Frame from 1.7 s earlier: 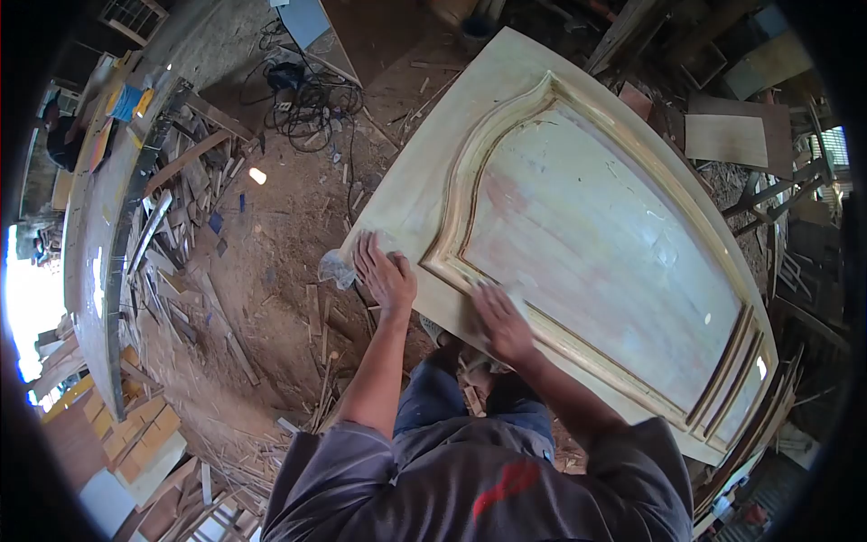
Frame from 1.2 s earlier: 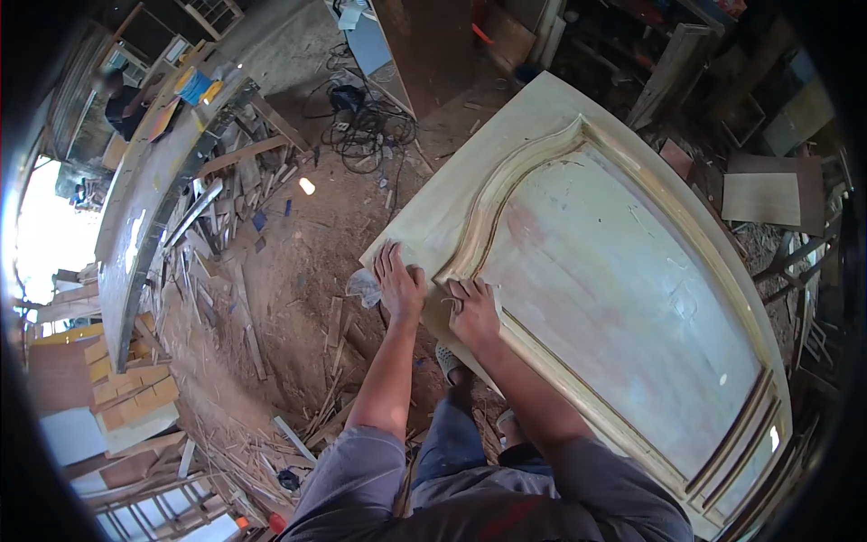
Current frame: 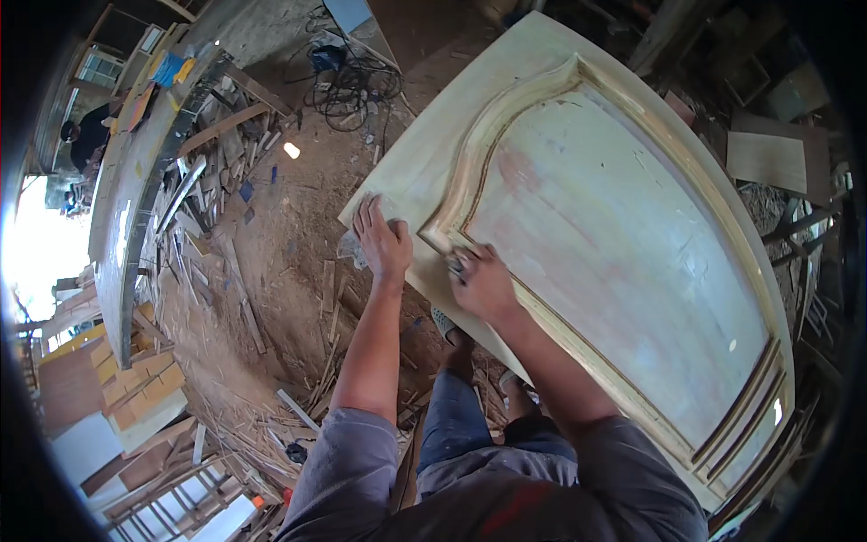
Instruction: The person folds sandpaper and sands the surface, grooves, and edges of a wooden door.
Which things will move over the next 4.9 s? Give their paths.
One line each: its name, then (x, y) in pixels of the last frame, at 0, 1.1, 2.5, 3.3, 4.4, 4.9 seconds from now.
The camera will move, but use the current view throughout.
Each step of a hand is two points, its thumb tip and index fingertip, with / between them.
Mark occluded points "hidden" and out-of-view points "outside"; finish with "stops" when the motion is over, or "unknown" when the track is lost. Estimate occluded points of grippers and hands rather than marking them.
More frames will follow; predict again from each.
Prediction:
folded sandpaper sheet: (465, 263) (442, 252) (457, 245) (545, 340) (493, 294) (538, 328)
right hand: (459, 273)/(455, 256) (427, 259)/(427, 251) (463, 265)/(459, 255) (534, 372)/(542, 328) (459, 324)/(478, 280) (504, 341)/(534, 309)

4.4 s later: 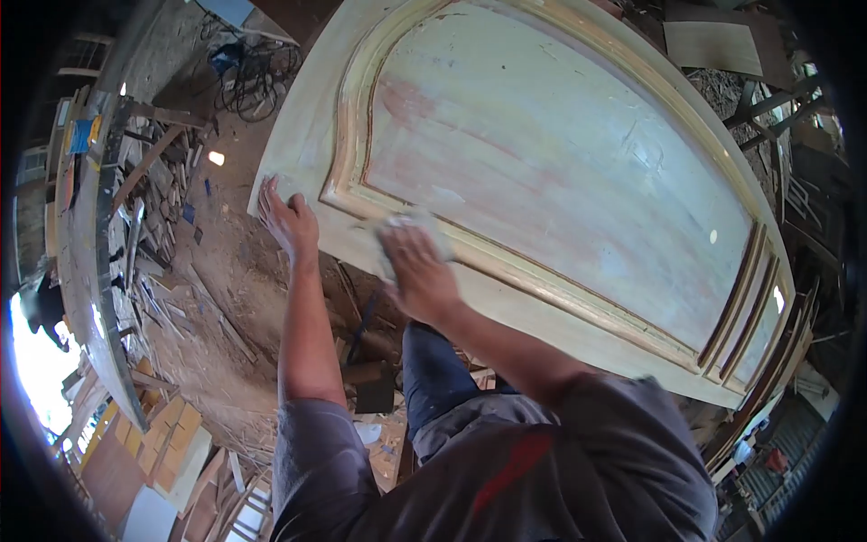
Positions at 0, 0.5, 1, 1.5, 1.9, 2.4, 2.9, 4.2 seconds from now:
folded sandpaper sheet: (409, 238) (470, 262) (469, 266) (628, 325) (587, 319) (571, 321) (632, 344) (646, 347)
left hand: (293, 196)/(276, 178) (293, 198)/(273, 179) (293, 195)/(274, 178) (293, 191)/(274, 177) (329, 193)/(309, 170) (519, 247)/(517, 208) (527, 254)/(529, 218) (506, 245)/(519, 207)
right hand: (383, 280)/(387, 229) (437, 286)/(458, 243) (424, 290)/(457, 245) (604, 320)/(630, 315) (564, 323)/(586, 308) (561, 325)/(581, 316) (624, 344)/(635, 339) (626, 358)/(644, 341)

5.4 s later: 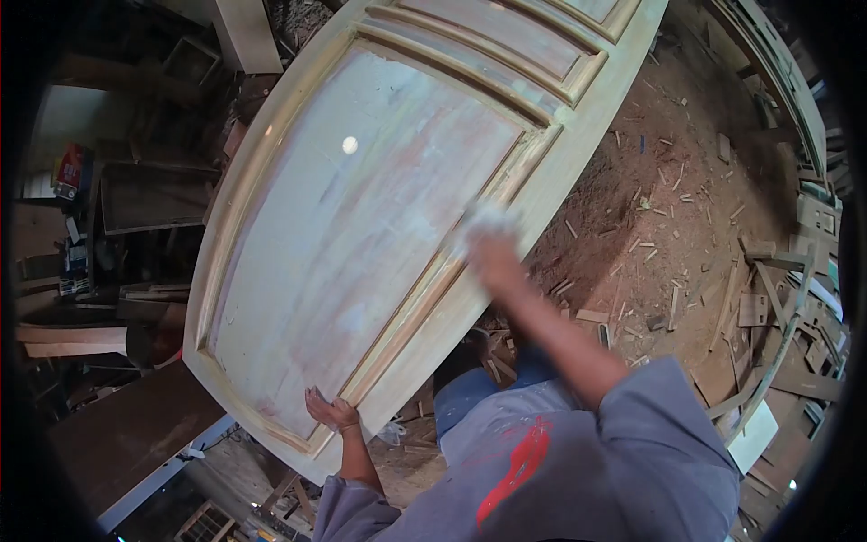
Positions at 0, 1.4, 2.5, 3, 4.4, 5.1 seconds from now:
folded sandpaper sheet: (488, 228) (480, 231) (530, 157) (554, 119) (520, 158) (535, 134)
left hand: (334, 397)/(312, 387) (382, 335)/(373, 318) (566, 192)/(544, 143) (592, 154)/(574, 107) (545, 177)/(535, 137) (544, 153)/(547, 134)
right hand: (475, 257)/(468, 231) (467, 258)/(464, 228) (593, 83)/(624, 82) stops

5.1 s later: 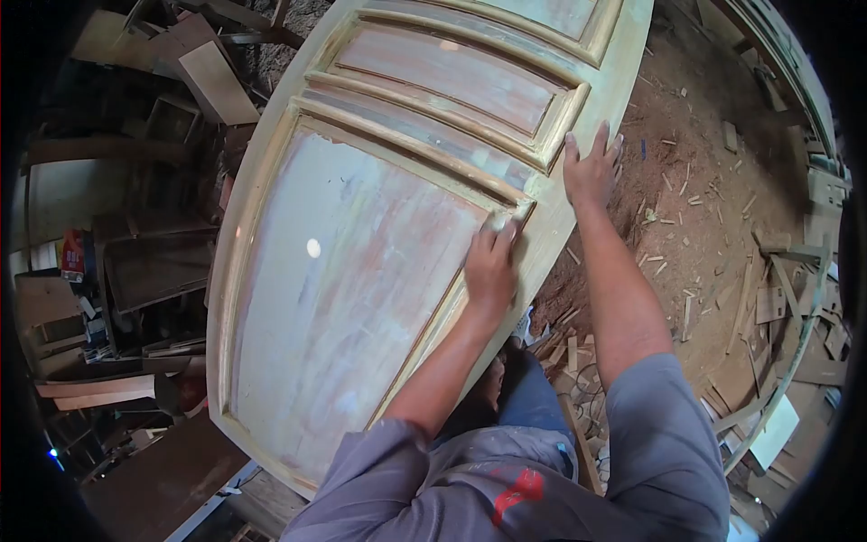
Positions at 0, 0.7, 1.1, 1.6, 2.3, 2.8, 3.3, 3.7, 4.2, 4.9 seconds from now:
folded sandpaper sheet: (499, 226) (494, 242) (480, 258) (499, 228) (483, 260) (501, 221) (476, 262) (477, 257) (495, 225) (488, 245)
left hand: (510, 247)/(512, 225) (500, 267)/(506, 234) (492, 280)/(509, 246) (506, 253)/(525, 218) (490, 283)/(508, 253) (509, 240)/(515, 213) (490, 266)/(487, 254) (490, 266)/(489, 254) (510, 232)/(509, 222) (497, 261)/(495, 251)

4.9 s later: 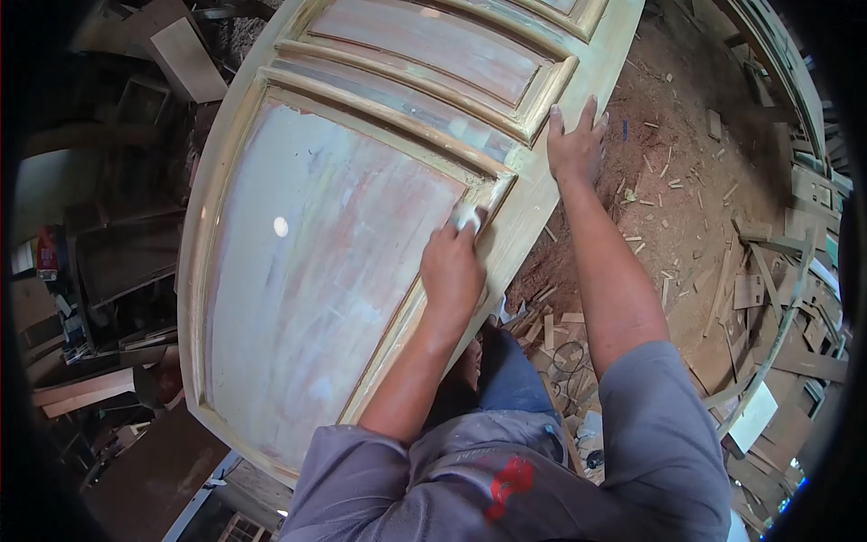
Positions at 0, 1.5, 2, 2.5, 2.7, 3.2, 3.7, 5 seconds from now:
folded sandpaper sheet: (466, 221) (416, 301) (422, 288) (457, 238) (444, 253) (409, 310) (382, 356) (379, 370)
left hand: (476, 238)/(473, 227) (434, 308)/(429, 295) (447, 293)/(441, 280) (484, 240)/(472, 231) (468, 256)/(458, 252) (432, 305)/(426, 305) (395, 359)/(395, 354) (408, 373)/(390, 364)
right hand: (553, 111)/(597, 101) (551, 108)/(594, 98) (551, 107)/(594, 97) (553, 109)/(596, 99) (553, 109)/(595, 96) (548, 111)/(594, 98) (549, 108)/(593, 98) (445, 176)/(475, 136)

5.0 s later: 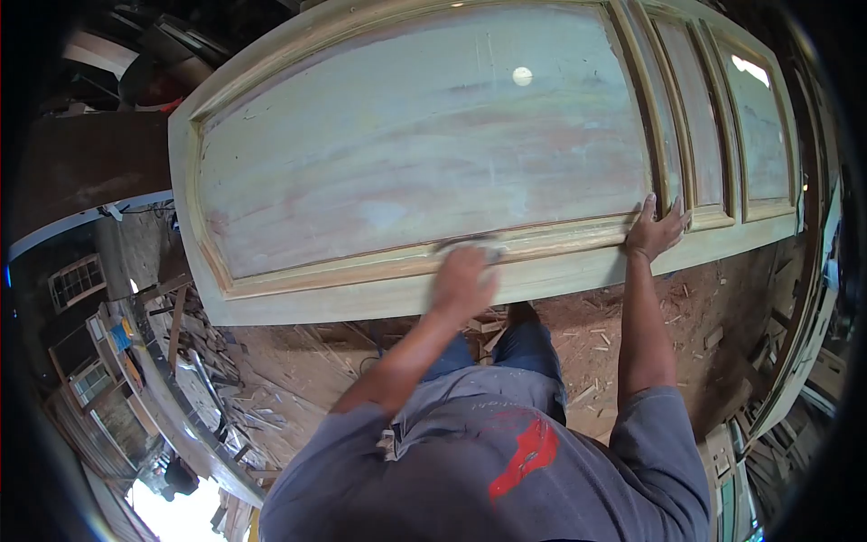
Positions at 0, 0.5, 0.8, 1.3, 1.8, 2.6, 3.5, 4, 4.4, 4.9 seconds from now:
folded sandpaper sheet: (470, 251) (456, 253) (498, 247) (515, 245) (515, 243) (516, 245) (544, 237) (593, 233) (620, 227) (624, 210)
left hand: (495, 276)/(485, 256) (479, 282)/(472, 256) (520, 282)/(513, 253) (538, 280)/(533, 252) (530, 276)/(526, 249) (535, 280)/(533, 250) (566, 270)/(563, 244) (622, 259)/(616, 236) (624, 255)/(628, 240) (558, 220)/(560, 214)

